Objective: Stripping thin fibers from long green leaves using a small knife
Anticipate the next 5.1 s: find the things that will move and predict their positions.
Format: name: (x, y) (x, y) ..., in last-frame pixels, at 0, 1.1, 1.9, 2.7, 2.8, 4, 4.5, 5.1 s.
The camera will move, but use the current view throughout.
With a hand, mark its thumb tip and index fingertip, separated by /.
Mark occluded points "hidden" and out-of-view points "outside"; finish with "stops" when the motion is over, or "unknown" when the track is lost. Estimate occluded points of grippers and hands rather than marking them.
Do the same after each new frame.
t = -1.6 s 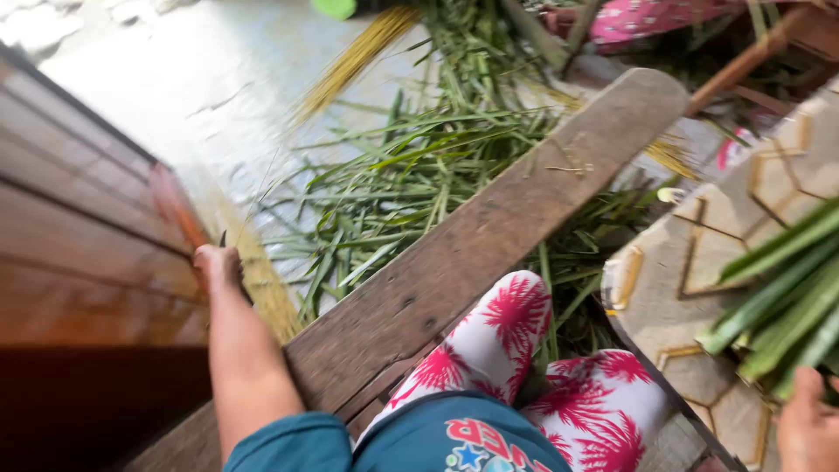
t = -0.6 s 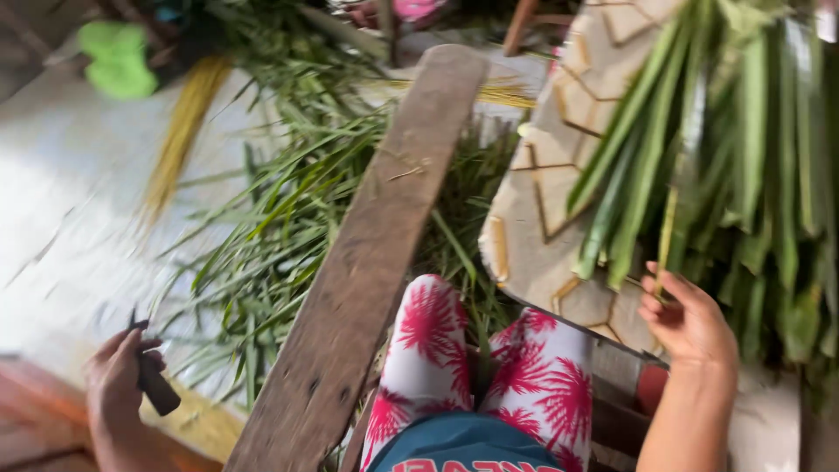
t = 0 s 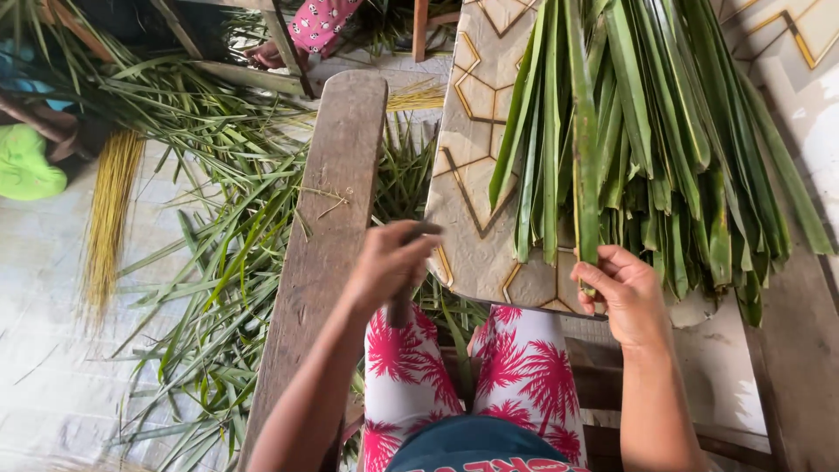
small knife with dark wooden handle: (404, 278) (413, 255) (405, 250) (384, 241) (388, 239) (429, 244) (429, 239) (414, 256)
long green palm leaf: (583, 144) (368, 161) (362, 155) (304, 172) (306, 172) (306, 155) (294, 153) (296, 156)
left hand: (435, 241)/(434, 235) (422, 221)/(420, 228) (412, 215)/(409, 224) (380, 205)/(382, 209) (383, 205)/(385, 210) (429, 229)/(434, 213) (427, 227)/(435, 213) (415, 224)/(419, 212)
right hand: (577, 266)/(581, 258) (475, 250)/(473, 261) (460, 253)/(451, 253) (438, 212)/(436, 211) (427, 220)/(426, 215) (451, 196)/(453, 196) (449, 198)/(452, 197) (437, 224)/(438, 220)

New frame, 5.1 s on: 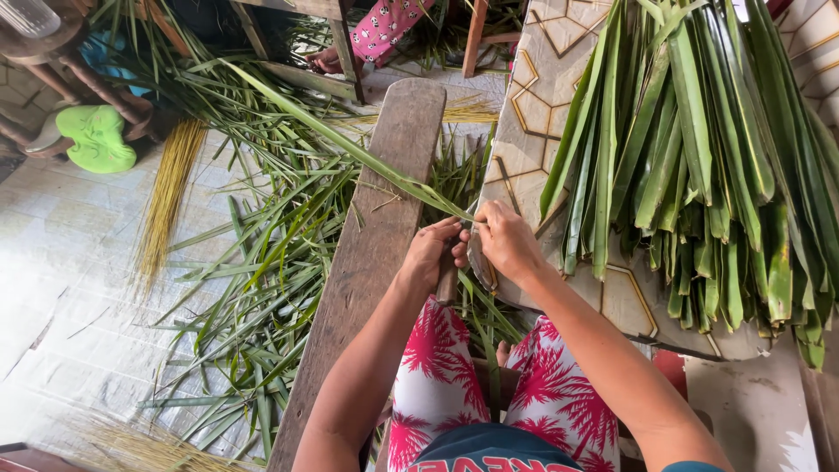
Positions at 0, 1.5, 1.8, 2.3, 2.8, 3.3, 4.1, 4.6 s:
small knife with dark wooden handle: (452, 256) (452, 248) (434, 246) (398, 237) (342, 220) (270, 208) (451, 249) (369, 216)
long green palm leaf: (354, 148) (378, 174) (401, 174) (433, 207) (501, 235) (532, 237) (416, 194) (427, 224)
thin leaf midrib fiber: hidden hidden hidden hidden hidden hidden (430, 149) (490, 118)
left hand: (457, 224)/(462, 213) (451, 214)/(455, 207) (440, 209)/(445, 202) (395, 192)/(399, 185) (332, 178)/(336, 170) (251, 177)/(251, 168) (469, 211)/(474, 202) (376, 157)/(383, 153)
right hand: (479, 225)/(481, 222) (475, 212)/(477, 215) (482, 219)/(480, 218) (524, 262)/(523, 256) (655, 292)/(640, 276) (751, 297)/(745, 284) (530, 258)/(521, 249) (566, 253)/(563, 244)

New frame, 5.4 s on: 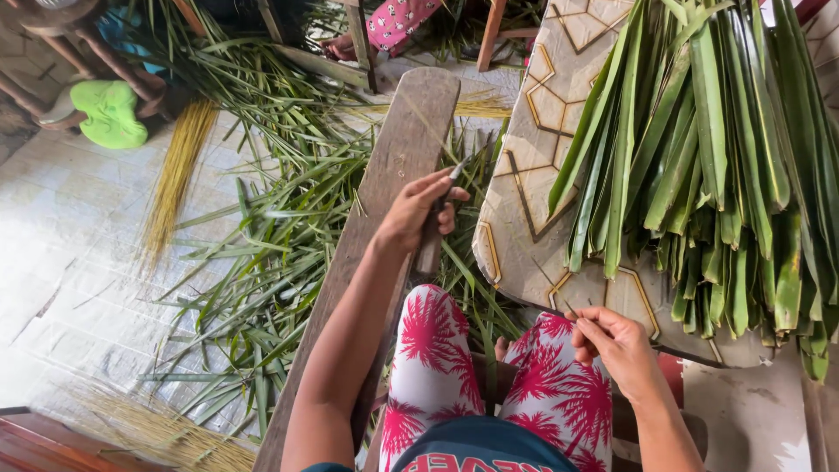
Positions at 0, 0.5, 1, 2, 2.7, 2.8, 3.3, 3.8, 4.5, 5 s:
small knife with dark wooden handle: (437, 216) (474, 257) (466, 260) (462, 258) (447, 251) (436, 241) (378, 223) (360, 215) (427, 233) (465, 256)
thin leaf midrib fiber: (485, 212) (498, 223) (485, 206) (472, 201) (468, 201) (462, 203) (442, 210) (430, 207) (460, 188) (471, 182)
left hand: (445, 182)/(455, 166) (491, 233)/(501, 227) (487, 237)/(493, 227) (479, 235)/(484, 227) (470, 219)/(474, 212) (455, 206)/(459, 198) (381, 174)/(384, 166) (362, 171)/(366, 164) (441, 197)/(444, 189) (485, 227)/(489, 219)
right hand: (580, 323)/(567, 319) (543, 305)/(535, 302) (499, 239)/(495, 239) (500, 232)/(496, 236) (498, 234)/(494, 243) (498, 236)/(494, 246) (495, 247)/(497, 256) (497, 248)/(497, 259) (496, 232)/(493, 238) (501, 233)/(495, 238)

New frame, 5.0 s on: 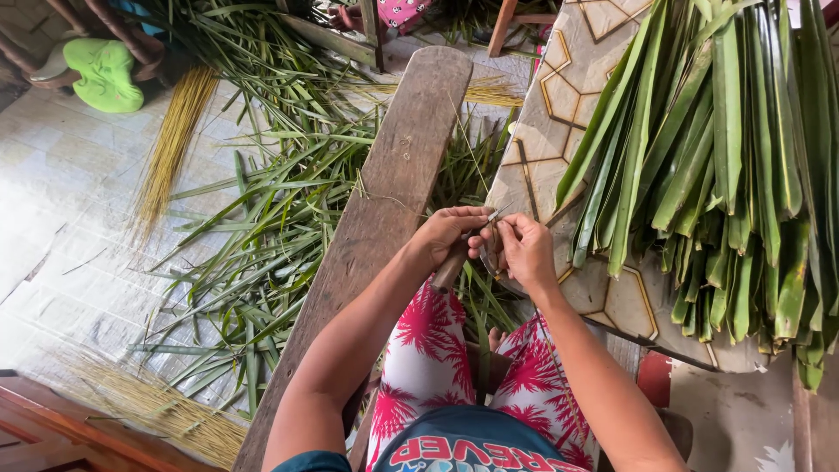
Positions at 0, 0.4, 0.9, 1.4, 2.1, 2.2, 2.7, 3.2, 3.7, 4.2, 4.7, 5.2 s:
small knife with dark wooden handle: (463, 246) (449, 228) (384, 201) (386, 211) (414, 213) (393, 210) (440, 241) (390, 198) (450, 242) (439, 235) (409, 212) (449, 242)
thin leaf midrib fiber: (475, 170) (457, 169) (436, 190) (447, 186) (443, 174) (436, 180) (461, 159) (422, 175) (433, 134) (439, 129) (439, 155) (443, 130)
left hand: (486, 217)/(490, 209) (465, 199)/(468, 192) (390, 157)/(391, 149) (396, 160)/(399, 154) (428, 175)/(433, 165) (400, 160)/(403, 150) (468, 211)/(478, 204) (387, 156)/(388, 146) (472, 220)/(480, 211) (462, 204)/(469, 197) (419, 171)/(426, 160) (473, 219)/(481, 211)
right hand: (502, 226)/(495, 230) (497, 229)/(489, 236) (489, 237)/(483, 243) (496, 232)/(489, 237) (496, 232)/(489, 239) (494, 234)/(488, 241) (496, 226)/(489, 232) (489, 238)/(484, 238) (493, 231)/(490, 233) (490, 231)/(488, 236) (491, 231)/(489, 240) (496, 225)/(492, 234)

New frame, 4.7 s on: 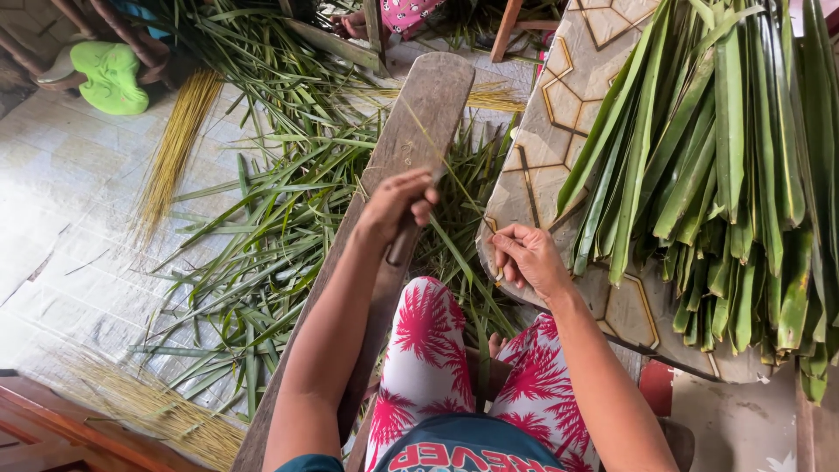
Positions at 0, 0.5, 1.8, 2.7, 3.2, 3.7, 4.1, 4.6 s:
small knife with dark wooden handle: (413, 216) (453, 247) (421, 212) (422, 217) (371, 199) (421, 218) (398, 214) (362, 197)
thin leaf midrib fiber: (444, 160) (448, 136) (437, 159) (440, 167) (434, 196) (436, 174) stops
left hand: (424, 176)/(430, 165) (477, 224)/(485, 216) (430, 176)/(435, 166) (436, 188)/(442, 176) (368, 153)/(368, 140) (438, 189)/(443, 182) (415, 173)/(419, 166) (361, 143)/(364, 150)

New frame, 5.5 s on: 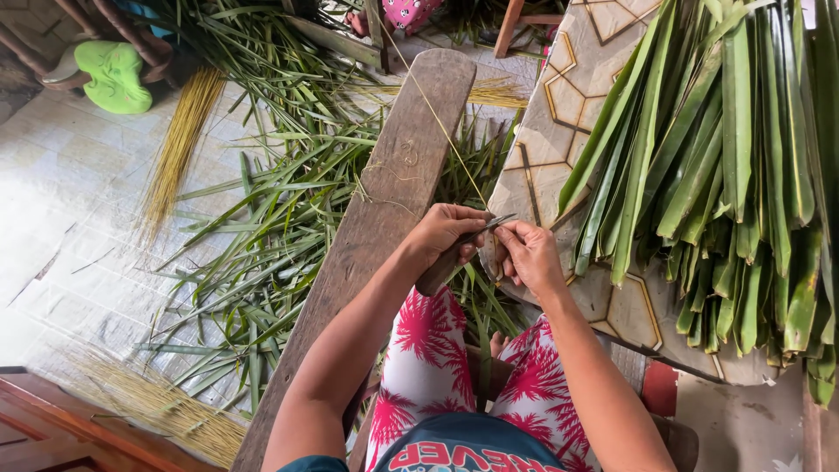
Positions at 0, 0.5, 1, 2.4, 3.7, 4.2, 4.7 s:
small knife with dark wooden handle: (456, 249) (444, 245) (422, 222) (400, 220) (416, 219) (440, 236) (394, 207)
thin leaf midrib fiber: (442, 128) (437, 128) (435, 159) (435, 162) (456, 141) (434, 130) (429, 175)
left hand: (481, 222)/(487, 215) (471, 217)/(478, 208) (438, 188)/(443, 180) (419, 181)/(428, 170) (426, 186)/(432, 174) (462, 206)/(472, 196) (402, 162)/(404, 151)

